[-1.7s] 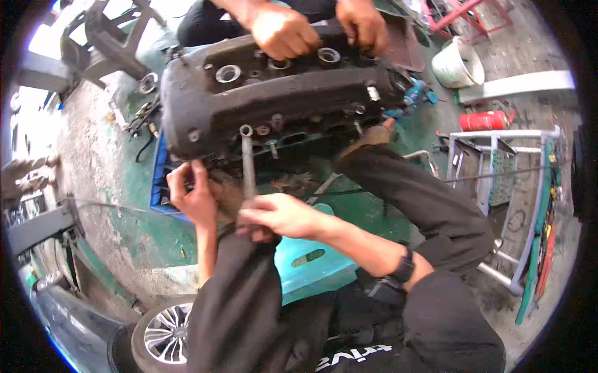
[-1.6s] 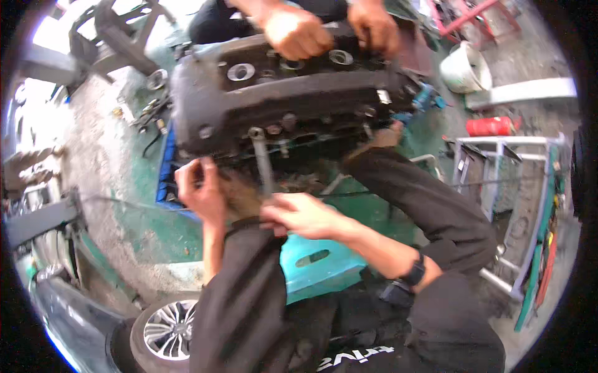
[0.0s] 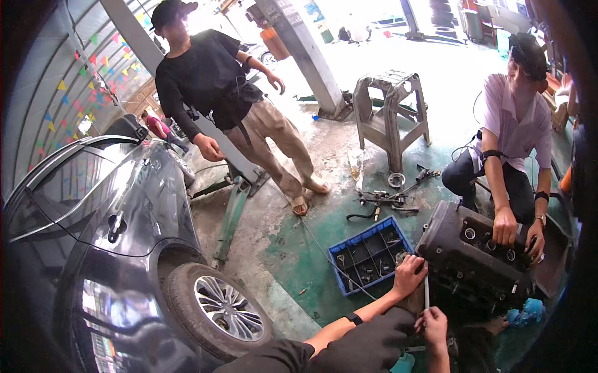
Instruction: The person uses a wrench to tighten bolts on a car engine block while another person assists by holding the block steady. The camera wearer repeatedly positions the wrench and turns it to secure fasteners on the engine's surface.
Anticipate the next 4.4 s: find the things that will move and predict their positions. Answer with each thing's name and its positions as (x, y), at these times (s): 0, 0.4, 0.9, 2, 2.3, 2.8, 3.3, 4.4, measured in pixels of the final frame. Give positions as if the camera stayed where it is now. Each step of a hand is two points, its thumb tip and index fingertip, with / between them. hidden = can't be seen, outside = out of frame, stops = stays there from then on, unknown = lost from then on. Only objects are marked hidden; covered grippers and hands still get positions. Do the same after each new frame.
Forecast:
silver combination wrench: (427, 297) (481, 297) (483, 292) (459, 259) (470, 297) (457, 299) (477, 296) (482, 293)
right hand: (429, 310)/(423, 316) (489, 305)/(481, 314) (490, 300)/(481, 308) (447, 256)/(437, 255) (470, 306)/(461, 310) (452, 313)/(447, 310) (480, 307)/(472, 307) (486, 302)/(477, 311)

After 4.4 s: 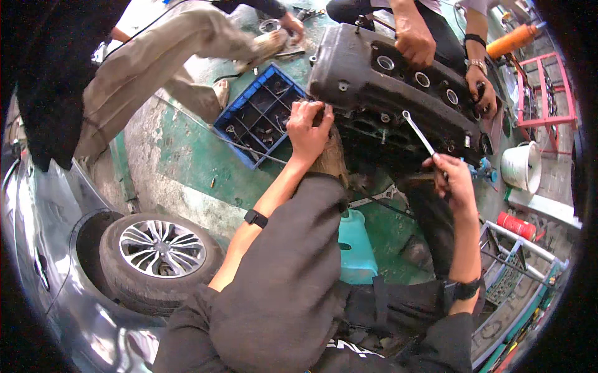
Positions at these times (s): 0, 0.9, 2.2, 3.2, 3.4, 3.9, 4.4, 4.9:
silver combination wrench: (425, 143) (406, 144) (431, 143) (417, 148) (380, 131) (378, 118) (422, 141) (424, 142)
right hand: (434, 155)/(425, 167) (401, 160)/(392, 168) (446, 151)/(438, 158) (419, 156)/(410, 169) (368, 129)/(356, 136) (370, 138)/(353, 143) (428, 151)/(417, 158) (431, 150)/(421, 160)

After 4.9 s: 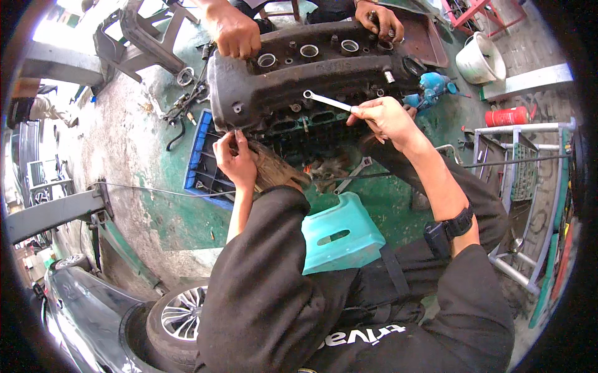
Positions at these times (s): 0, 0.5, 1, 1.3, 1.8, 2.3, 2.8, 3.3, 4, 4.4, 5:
silver combination wrench: (344, 106) (312, 128) (242, 120) (318, 131) (344, 109) (351, 101) (345, 101) (346, 98) (265, 99) (308, 150) (346, 110)
right hand: (355, 110)/(352, 124) (305, 136)/(301, 151) (235, 139)/(221, 151) (327, 138)/(325, 144) (355, 112)/(352, 122) (364, 100)/(360, 111) (359, 102)/(357, 115) (356, 100)/(359, 113) (251, 95)/(232, 101) (297, 159)/(292, 178) (358, 110)/(358, 118)

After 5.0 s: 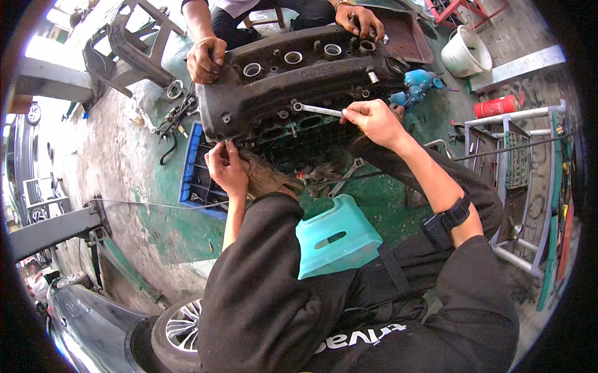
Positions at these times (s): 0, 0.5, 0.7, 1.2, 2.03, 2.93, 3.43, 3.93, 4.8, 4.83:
silver combination wrench: (333, 113) (332, 102) (332, 98) (277, 130) (333, 111) (281, 134) (259, 116) (336, 108) (257, 174) (254, 177)
right hand: (344, 112)/(345, 121) (340, 101)/(342, 113) (339, 96)/(344, 108) (264, 135)/(259, 146) (343, 114)/(342, 126) (268, 143)/(263, 157) (251, 136)/(241, 150) (346, 109)/(345, 124) (257, 183)/(260, 196) (250, 187)/(254, 201)

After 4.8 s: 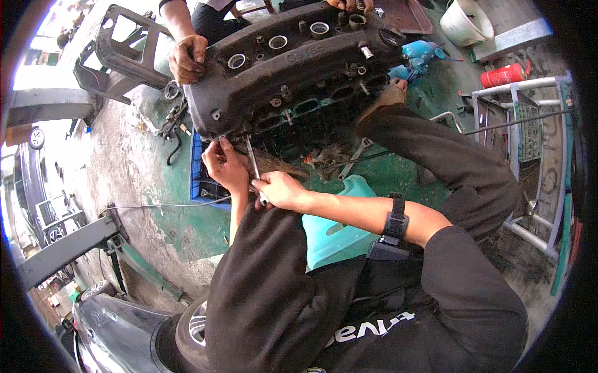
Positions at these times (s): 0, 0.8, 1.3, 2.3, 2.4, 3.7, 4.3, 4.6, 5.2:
silver combination wrench: (255, 170) (326, 89) (255, 115) (326, 83) (325, 83) (247, 95) (325, 104) (326, 90) (251, 106)
right hand: (252, 181)/(257, 194) (335, 89)/(338, 102) (238, 121)/(228, 133) (335, 83)/(341, 94) (334, 82)/(340, 93) (252, 89)/(250, 96) (311, 99)/(312, 109) (306, 92)/(315, 97) (206, 228)/(215, 237)

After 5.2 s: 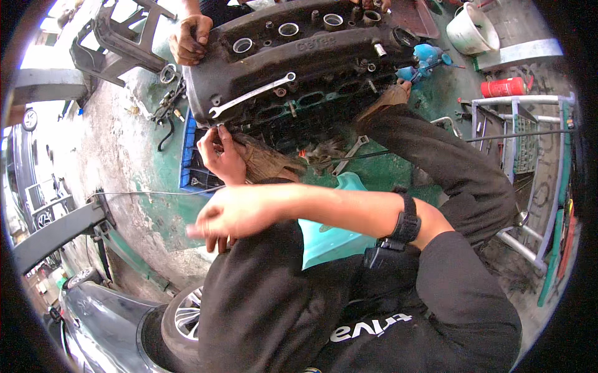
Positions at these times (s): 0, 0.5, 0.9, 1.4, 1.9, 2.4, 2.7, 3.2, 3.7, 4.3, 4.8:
silver combination wrench: (252, 94) (252, 93) (313, 113) (338, 88) (333, 84) (318, 100) (249, 90) (246, 89) (333, 95) (332, 90) (334, 74)
right hand: (199, 222)/(208, 232) (269, 82)/(263, 89) (300, 95)/(294, 106) (320, 84)/(322, 85) (316, 83)/(317, 84) (298, 95)/(308, 106) (189, 235)/(212, 227) (257, 76)/(252, 84) (308, 81)/(314, 99) (303, 79)/(315, 94) (306, 74)/(324, 82)

